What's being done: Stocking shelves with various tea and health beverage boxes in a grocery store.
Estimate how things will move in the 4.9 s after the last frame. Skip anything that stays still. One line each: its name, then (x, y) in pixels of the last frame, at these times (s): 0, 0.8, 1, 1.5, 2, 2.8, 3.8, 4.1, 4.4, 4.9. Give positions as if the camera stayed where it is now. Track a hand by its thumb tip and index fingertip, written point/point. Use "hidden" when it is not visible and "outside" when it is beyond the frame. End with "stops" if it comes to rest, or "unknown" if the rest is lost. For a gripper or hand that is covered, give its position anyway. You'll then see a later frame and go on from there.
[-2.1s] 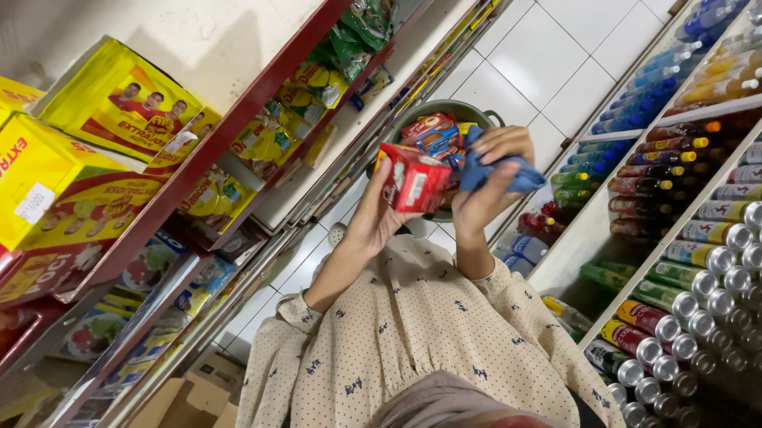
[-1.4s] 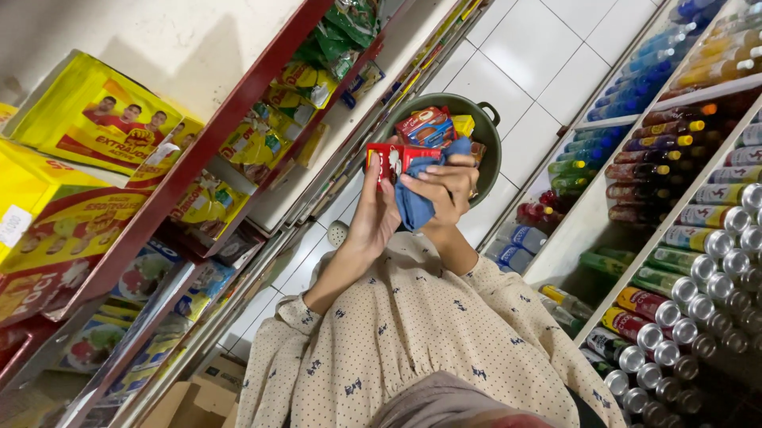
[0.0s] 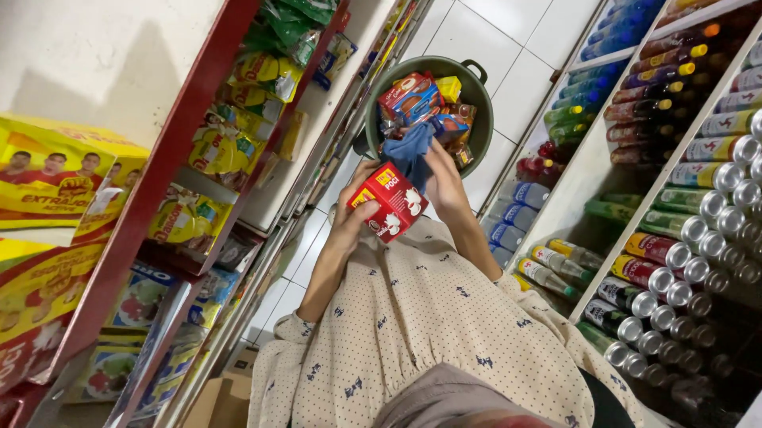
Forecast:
red Poci vanilla tea box: (388, 202) (384, 202) (379, 204) (376, 207) (347, 207) (322, 196) (303, 215) (298, 225) (303, 227) (308, 225)
blue cloth: (408, 152) (419, 146) (410, 156) (413, 156) (426, 161) (458, 169) (370, 159) (370, 159) (370, 159) (423, 137)
left hand: (373, 206)/(388, 173) (372, 202)/(383, 168) (362, 199)/(370, 181) (351, 201)/(369, 187) (318, 198)/(353, 179) (303, 195)/(316, 185) (280, 219)/(301, 187) (281, 237)/(291, 209) (282, 234)/(294, 217) (284, 230)/(297, 217)
right hand: (427, 148)/(417, 129) (405, 166)/(402, 134) (394, 191)/(384, 152) (409, 186)/(394, 133) (458, 162)/(406, 134) (460, 171)/(465, 166) (424, 71)/(423, 60) (310, 202)/(285, 167) (323, 184)/(301, 177) (429, 127)/(447, 122)

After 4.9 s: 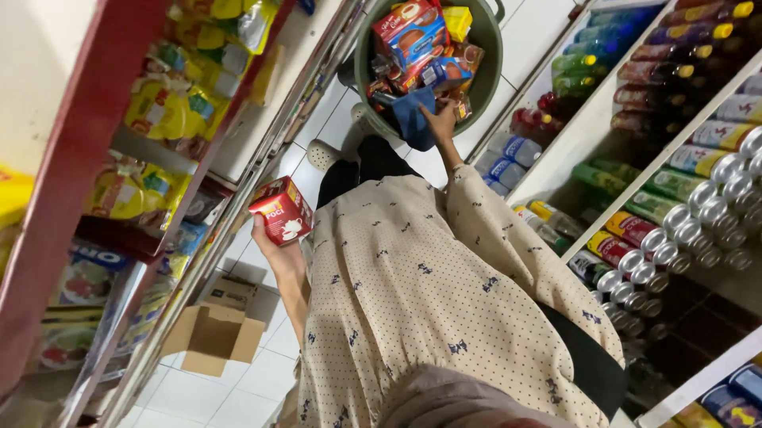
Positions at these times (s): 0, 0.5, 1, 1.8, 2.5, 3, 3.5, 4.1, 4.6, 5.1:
red Poci vanilla tea box: (281, 212) (304, 196) (317, 193) (329, 200) (359, 180) (333, 192) (313, 190) (293, 146) (283, 146) (299, 167)
blue cloth: (414, 117) (418, 133) (507, 137) (484, 119) (468, 123) stops
black barcode scanner: (397, 142) (397, 142) (397, 142) (397, 142) (408, 146) (414, 149) (398, 193) (387, 330) (344, 414) (351, 385)
left hand: (254, 218)/(269, 200) (280, 197)/(290, 182) (295, 187)/(306, 174) (308, 193)/(317, 182) (349, 176)/(352, 150) (303, 185)/(337, 157) (291, 195)/(330, 141) (244, 145)/(297, 123) (299, 175)/(255, 113) (276, 170)/(313, 135)
right hand: (422, 102)/(441, 97) (407, 135)/(417, 125) (468, 147)/(476, 148) (480, 139)/(476, 140) (402, 138)/(394, 153) (423, 117)/(410, 132) (419, 172)/(418, 182) (458, 224)/(438, 200) (433, 231)/(424, 200) (430, 222)/(422, 197)

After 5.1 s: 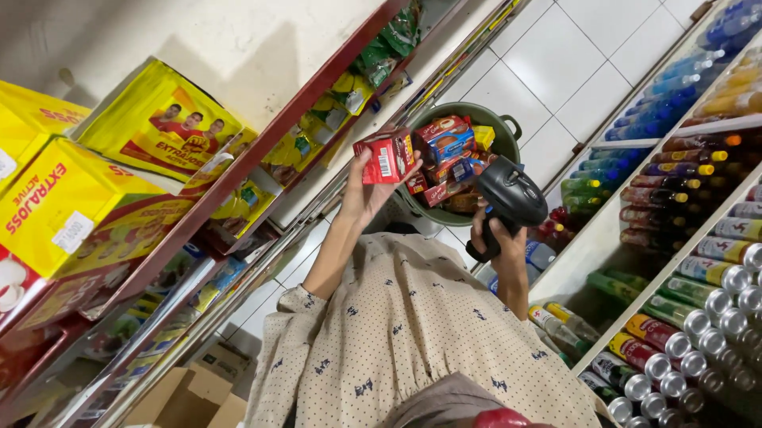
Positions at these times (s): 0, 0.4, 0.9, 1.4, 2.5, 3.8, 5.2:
red Poci vanilla tea box: (385, 157) (392, 160) (385, 148) (398, 142) (396, 146) (346, 197) outside
black barcode scanner: (508, 199) (522, 175) (499, 175) (475, 171) (499, 163) (429, 176) hidden
left hand: (370, 151)/(399, 137) (371, 148)/(382, 134) (365, 137)/(384, 137) (386, 134)/(385, 127) (384, 135)/(386, 132) (338, 200)/(318, 190) outside
right hand: (492, 221)/(485, 201) (496, 215)/(487, 197) (479, 228)/(480, 211) (447, 247)/(450, 239) (448, 250)/(450, 237) (439, 186)/(444, 156) (21, 374)/outside

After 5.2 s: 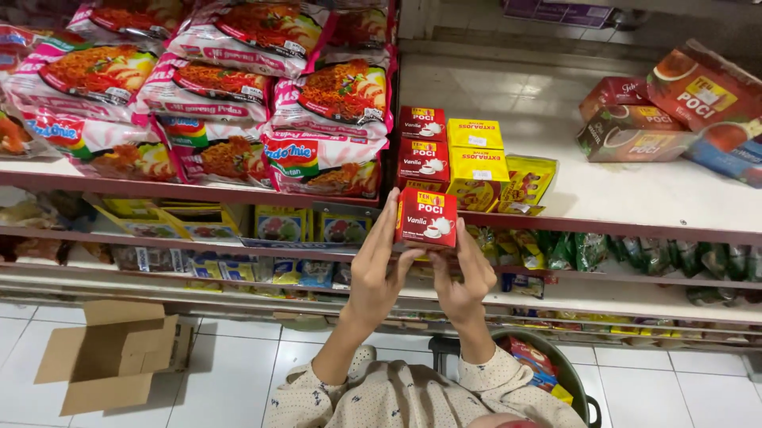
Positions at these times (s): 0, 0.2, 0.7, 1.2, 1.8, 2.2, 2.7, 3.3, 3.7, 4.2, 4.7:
red Poci vanilla tea box: (426, 218) (430, 208) (430, 189) (424, 180) (422, 169) (425, 179) (425, 179) (425, 179) (425, 179) (425, 179) hidden
yellow Extra Joss box: (479, 176) (479, 176) (479, 176) (479, 176) (475, 158) (469, 161) (470, 162) (470, 172) (478, 168) (469, 177) (413, 168)
open yellow Extra Joss box: (527, 184) (527, 184) (527, 184) (527, 184) (527, 184) (527, 184) (527, 184) (527, 184) (529, 175) (514, 179) (474, 166)
red Poci vanilla tea box: (424, 162) (424, 162) (424, 162) (424, 140) (419, 130) (419, 128) (422, 135) (413, 126) hidden hidden hidden
red Poci vanilla tea box: (421, 124) (421, 124) (421, 124) (422, 109) (418, 104) (421, 94) (421, 94) (421, 94) (421, 94) (421, 94) hidden
left hand: (419, 246)/(390, 198) (422, 237)/(392, 189) (421, 221)/(395, 172) (414, 212)/(391, 167) (414, 204)/(400, 156) (421, 201)/(403, 153) (460, 78)/(435, 70) (448, 99)/(444, 88) (508, 170)/(480, 111) (473, 198)/(465, 127) (392, 224)/(365, 181)
right hand: (430, 246)/(460, 218) (434, 238)/(465, 212) (442, 218)/(469, 191) (435, 210)/(457, 185) (431, 198)/(451, 174) (475, 204)/(518, 157) (480, 169)/(473, 110) (486, 188)/(471, 116) (562, 202)/(543, 145) (544, 200)/(528, 170) unknown

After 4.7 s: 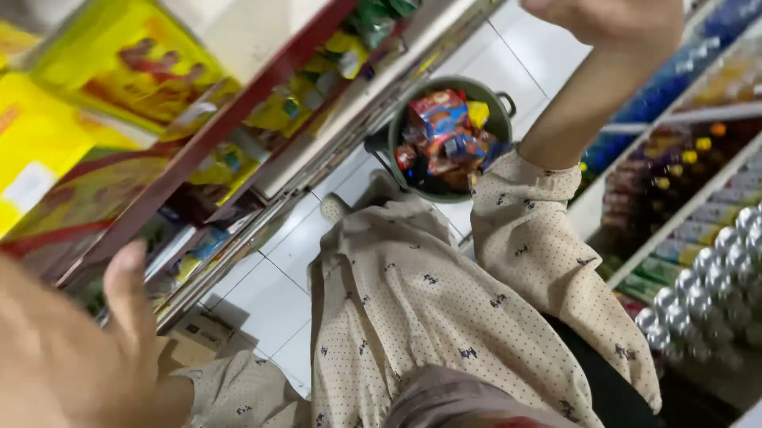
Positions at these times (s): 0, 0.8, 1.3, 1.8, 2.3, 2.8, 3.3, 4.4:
red Poci vanilla tea box: (406, 157) (458, 172) (424, 178) (453, 165) (426, 156) (446, 154) (512, 125) (345, 219)
blue tea box: (468, 146) (468, 146) (468, 146) (559, 121) (563, 133) (536, 129) (511, 136) (511, 136)
left hand: (126, 261)/(17, 256) (436, 194)/(443, 173) (405, 194)/(413, 185) (427, 190)/(434, 168) (399, 164)/(397, 154) (414, 159)/(417, 155) (482, 139)/(471, 119) (358, 241)/(293, 210)

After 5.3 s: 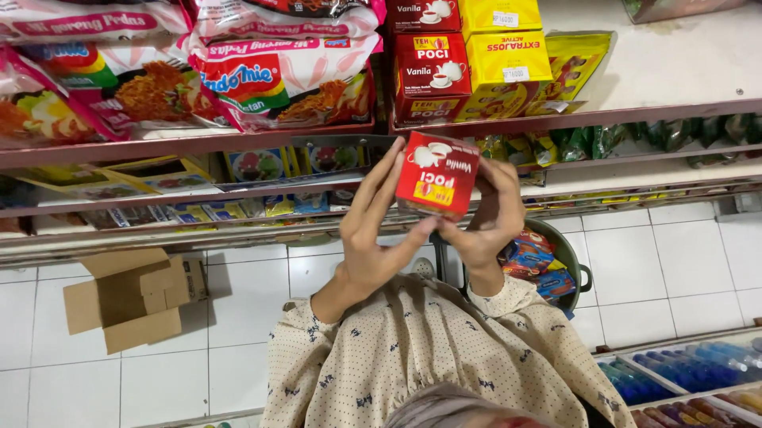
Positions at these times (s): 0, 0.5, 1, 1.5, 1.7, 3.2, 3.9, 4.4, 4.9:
red Poci vanilla tea box: (437, 175) (418, 222) (450, 167) (434, 101) (430, 96) (425, 43) (411, 28) stops
yellow Extra Joss box: (501, 15) (501, 15) (501, 15) (501, 15) (501, 15) (501, 15) (501, 15) (501, 15) outside
open yellow Extra Joss box: (574, 71) (574, 71) (574, 71) (574, 71) (574, 71) (574, 71) (559, 22) (565, 24) (570, 25)
left hand: (441, 226)/(395, 151) (376, 237)/(410, 183) (452, 228)/(412, 142) (413, 160)/(384, 97) (407, 148)/(379, 87) (395, 101)/(404, 32) unknown
right hand: (428, 214)/(469, 161) (434, 262)/(444, 183) (450, 218)/(492, 134) (425, 153)/(481, 90) (421, 146)/(477, 86) (429, 100)/(435, 59) (552, 37)/outside (559, 36)/outside (559, 36)/outside

